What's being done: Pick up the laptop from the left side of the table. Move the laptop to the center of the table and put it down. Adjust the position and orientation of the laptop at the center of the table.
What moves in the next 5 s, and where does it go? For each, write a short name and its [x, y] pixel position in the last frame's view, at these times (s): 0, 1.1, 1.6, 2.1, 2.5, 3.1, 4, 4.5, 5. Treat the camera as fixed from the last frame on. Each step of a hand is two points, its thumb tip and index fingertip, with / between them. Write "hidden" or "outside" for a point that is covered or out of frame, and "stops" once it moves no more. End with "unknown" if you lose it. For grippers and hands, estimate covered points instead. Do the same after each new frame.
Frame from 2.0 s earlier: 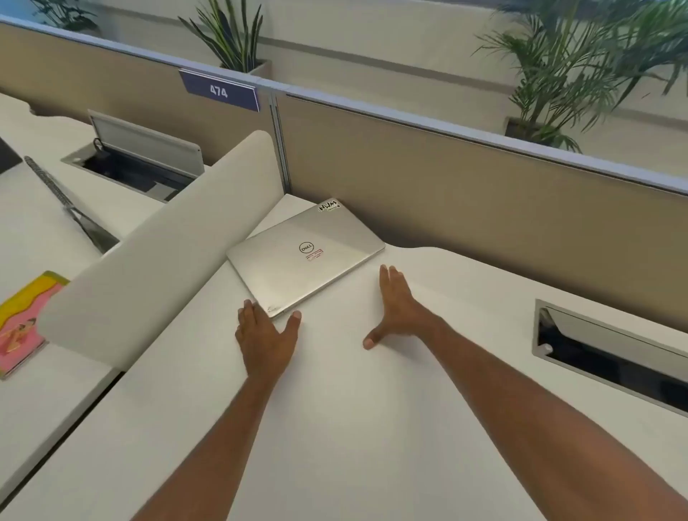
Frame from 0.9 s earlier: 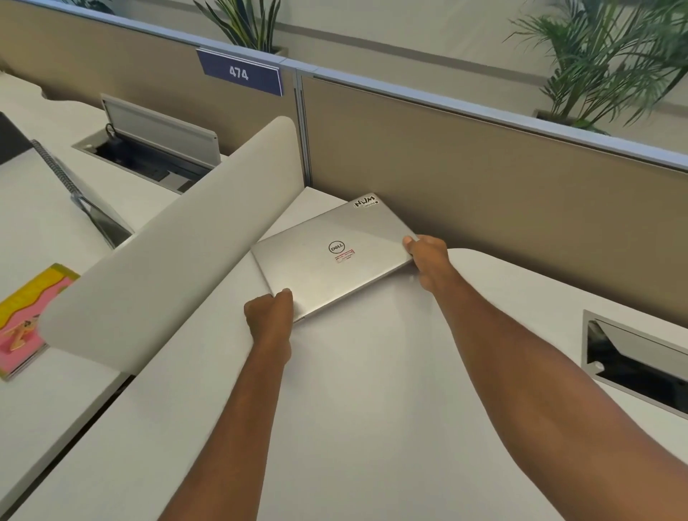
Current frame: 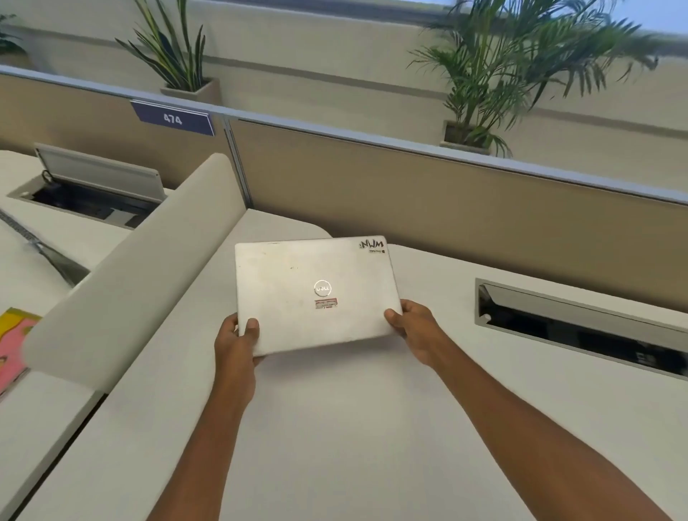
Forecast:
silver Dell laptop: [319, 294] [573, 452] outside outside outside outside outside outside outside
left hand: [253, 323]/[254, 314] [447, 448]/[442, 433] outside/[603, 491] outside outside outside outside outside outside
right hand: [388, 318]/[385, 313] [663, 487]/[634, 455] outside outside outside outside outside outside outside

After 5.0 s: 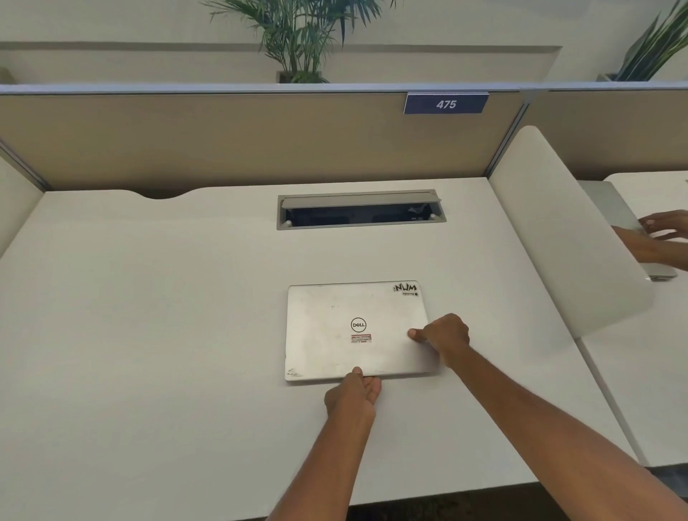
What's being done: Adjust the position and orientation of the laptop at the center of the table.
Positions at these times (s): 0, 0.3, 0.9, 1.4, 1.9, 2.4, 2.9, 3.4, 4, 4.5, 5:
silver Dell laptop: [359, 329] [358, 328] [358, 328] [363, 331] [354, 330] [354, 327] [354, 324] [354, 324] [354, 326] [348, 340] [342, 334]
left hand: [366, 373]/[366, 375] [362, 368]/[363, 368] [364, 369]/[368, 370] [339, 369]/[339, 361] [304, 340]/[313, 333] [303, 328]/[311, 325] [318, 347]/[321, 347] [376, 392]/[387, 397] [377, 396]/[382, 393] [348, 408]/[346, 408] [284, 383]/[283, 377]
right hand: [410, 336]/[435, 336] [372, 304]/[379, 275] [368, 290]/[362, 284] [401, 304]/[398, 305] [397, 328]/[399, 328] [399, 330]/[399, 322] [395, 320]/[402, 311] [366, 312]/[360, 265] [353, 290]/[362, 263] [390, 283]/[380, 279] [413, 320]/[412, 313]

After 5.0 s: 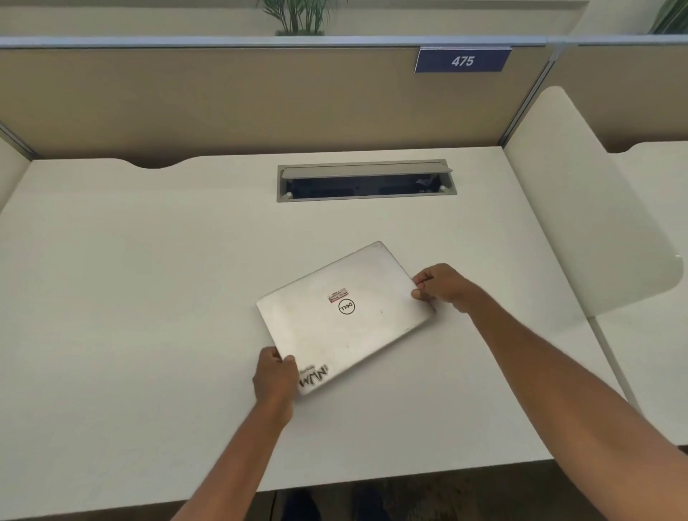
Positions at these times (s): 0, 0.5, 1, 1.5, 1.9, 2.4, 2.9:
silver Dell laptop: [345, 312] [351, 295] stops
left hand: [285, 360]/[284, 354] [278, 319]/[280, 314] [274, 316]/[275, 309] [315, 354]/[290, 323] [298, 354]/[283, 324] [296, 351]/[284, 319] [311, 351]/[277, 317]
right hand: [420, 298]/[419, 290] [423, 309]/[422, 301] [420, 310]/[421, 304] [406, 350]/[422, 300] [410, 349]/[421, 298] [409, 348]/[420, 297] [395, 341]/[426, 288]

